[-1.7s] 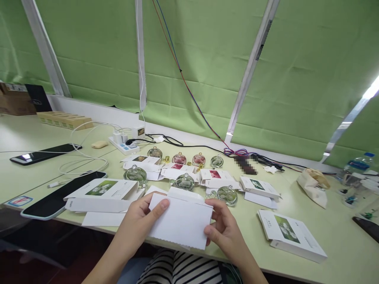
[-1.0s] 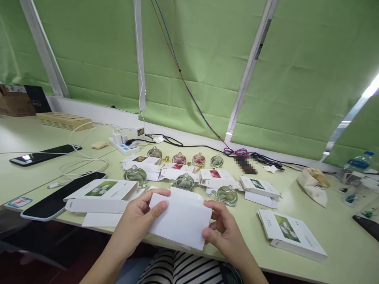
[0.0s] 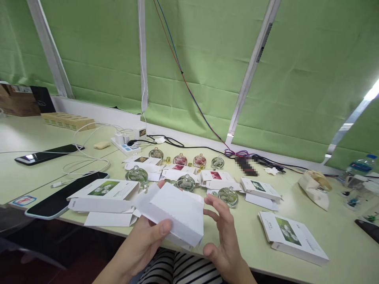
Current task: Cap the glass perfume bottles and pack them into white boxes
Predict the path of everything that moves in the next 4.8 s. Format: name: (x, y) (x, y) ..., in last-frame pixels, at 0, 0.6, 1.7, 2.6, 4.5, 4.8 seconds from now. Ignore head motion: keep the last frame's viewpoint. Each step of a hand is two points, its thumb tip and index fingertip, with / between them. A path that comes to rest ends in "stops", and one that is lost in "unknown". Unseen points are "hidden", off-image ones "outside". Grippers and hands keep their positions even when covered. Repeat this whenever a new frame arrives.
white cardboard insert: (174, 213) (177, 217) (177, 214) (176, 223) (184, 240) (200, 233)
white perfume box with green flower picture: (293, 237) (293, 237) (283, 235) hidden (206, 235) (208, 236)
left hand: (168, 214)/(169, 186) (172, 221)/(183, 197) (176, 225)/(187, 198) (174, 234)/(190, 205) outside/(194, 212) outside/(197, 251)
right hand: (209, 253)/(214, 202) (196, 243)/(195, 217) (284, 243)/(282, 219) unknown

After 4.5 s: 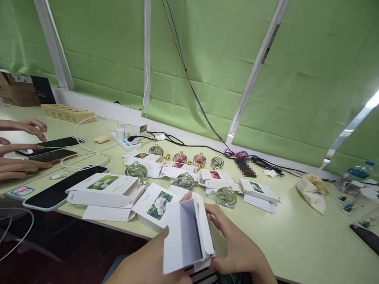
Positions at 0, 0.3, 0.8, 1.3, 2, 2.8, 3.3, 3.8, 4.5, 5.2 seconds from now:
white cardboard insert: (182, 237) (199, 230) (200, 242) (229, 236) hidden hidden hidden hidden hidden hidden
white perfume box with green flower picture: (204, 233) (206, 234) (206, 234) (228, 228) (270, 235) (283, 244) stops
round pale green glass perfume bottle: (225, 198) (225, 198) (225, 198) (225, 198) (225, 198) (225, 212) (209, 223) (209, 225) (207, 222) (204, 224)
small silver spray nozzle: hidden hidden hidden hidden hidden hidden hidden (208, 195) (216, 207) (215, 213)
left hand: outside/(193, 210) outside/(196, 248) outside/(208, 244) (195, 260)/(210, 229) (196, 257)/(211, 238) (194, 238)/(205, 225) (199, 227)/(205, 214) (200, 226)/(204, 213) (200, 227)/(205, 212) (200, 229)/(204, 214)
right hand: (211, 272)/(201, 206) (209, 274)/(200, 207) (218, 270)/(198, 213) (243, 237)/(231, 205) (265, 208)/(260, 198) (230, 214)/(227, 204) (215, 232)/(212, 219) (208, 197)/(206, 195) (219, 210)/(215, 208) (216, 215)/(214, 210)

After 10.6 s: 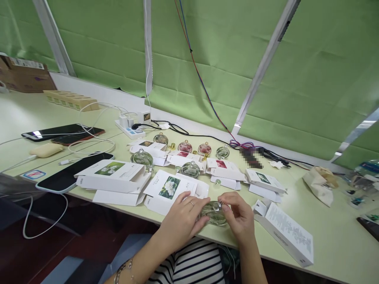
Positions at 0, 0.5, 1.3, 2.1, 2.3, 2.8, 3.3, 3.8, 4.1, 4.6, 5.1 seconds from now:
white cardboard insert: hidden hidden hidden hidden hidden hidden (265, 193) (243, 192) (245, 197) (249, 195) (253, 215)
white perfume box with green flower picture: (287, 232) (272, 218) (272, 222) (272, 222) (272, 222) (272, 222) (266, 196) (246, 193) (248, 197) (253, 197) (252, 206)
round pale green glass perfume bottle: (214, 213) (216, 212) (216, 212) (214, 212) (215, 212) (216, 211) (219, 208) (227, 204) (224, 189) (233, 217) (230, 200)
shiny silver bottle cap: (217, 183) (217, 183) (216, 180) (222, 201) (221, 202) (222, 200) (223, 197) (213, 201) (212, 186) (208, 213) (208, 181)
left hand: (206, 214)/(211, 201) (206, 213)/(210, 200) (205, 211)/(211, 199) (205, 214)/(211, 201) (206, 214)/(211, 200) (205, 212)/(211, 200) (218, 212)/(221, 197) (220, 209)/(225, 195) (222, 196)/(219, 181) (224, 225)/(226, 202) (228, 196)/(226, 183)
right hand: (225, 206)/(222, 204) (264, 219)/(277, 205) (220, 184)/(212, 180) (220, 211)/(221, 192) (218, 215)/(222, 193) (242, 211)/(250, 180) (259, 210)/(272, 183) (231, 199)/(258, 186) (235, 199)/(264, 190) (237, 198)/(271, 190) (233, 202)/(264, 193)

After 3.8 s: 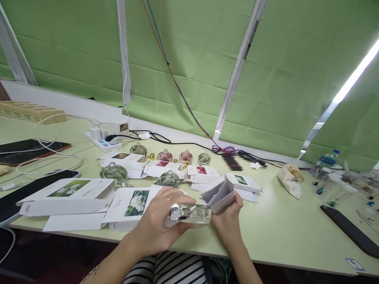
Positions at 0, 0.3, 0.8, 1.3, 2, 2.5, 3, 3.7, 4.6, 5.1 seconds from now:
white cardboard insert: (221, 198) (221, 203) (225, 201) (227, 221) (221, 206) (222, 199) (217, 202) (217, 199) hidden hidden
white perfume box with green flower picture: (222, 200) (223, 203) (227, 203) (224, 213) (218, 205) (211, 207) (208, 209) (209, 209) (211, 206) (211, 206)
round pale green glass perfume bottle: (197, 214) (194, 199) (199, 226) (196, 210) (214, 192) (216, 189) (214, 191) hidden hidden hidden
shiny silver bottle cap: (179, 213) (176, 198) (168, 227) (169, 193) (204, 183) (218, 179) (216, 185) (214, 195) hidden hidden
left hand: (192, 220)/(195, 205) (192, 206)/(189, 191) (192, 237)/(192, 212) (191, 206)/(196, 193) (215, 194)/(210, 185) (220, 191)/(216, 186) (215, 193)/(218, 190) (212, 189)/(212, 195) (200, 203)/(206, 199) (202, 204)/(207, 198)
right hand: (210, 207)/(234, 191) (213, 206)/(237, 194) (215, 205)/(243, 193) (210, 211)/(236, 198) (206, 209)/(228, 191) (208, 208)/(217, 191) (210, 207)/(218, 194) (209, 209)/(221, 194) (217, 210)/(225, 199) (228, 203)/(220, 201)

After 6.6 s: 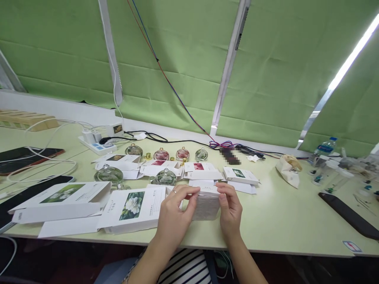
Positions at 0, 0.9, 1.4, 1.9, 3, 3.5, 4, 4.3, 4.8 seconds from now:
white perfume box with green flower picture: (205, 202) (205, 203) (208, 207) (174, 153) hidden (157, 142) (153, 141) stops
white perfume box with dark green gardenia picture: (132, 207) (132, 207) (132, 207) (132, 207) (132, 207) (132, 207) (132, 207) (136, 212) (171, 224)
left hand: (194, 194)/(200, 192) (196, 199)/(200, 197) (215, 224)/(204, 193) (189, 158)/(181, 134) unknown
right hand: (223, 195)/(218, 192) (216, 201)/(216, 194) (234, 209)/(215, 202) (242, 194)/(225, 197) (231, 191)/(223, 199) (230, 191)/(221, 199) (227, 192)/(219, 199) (203, 200)/(200, 205) (212, 192)/(206, 198)

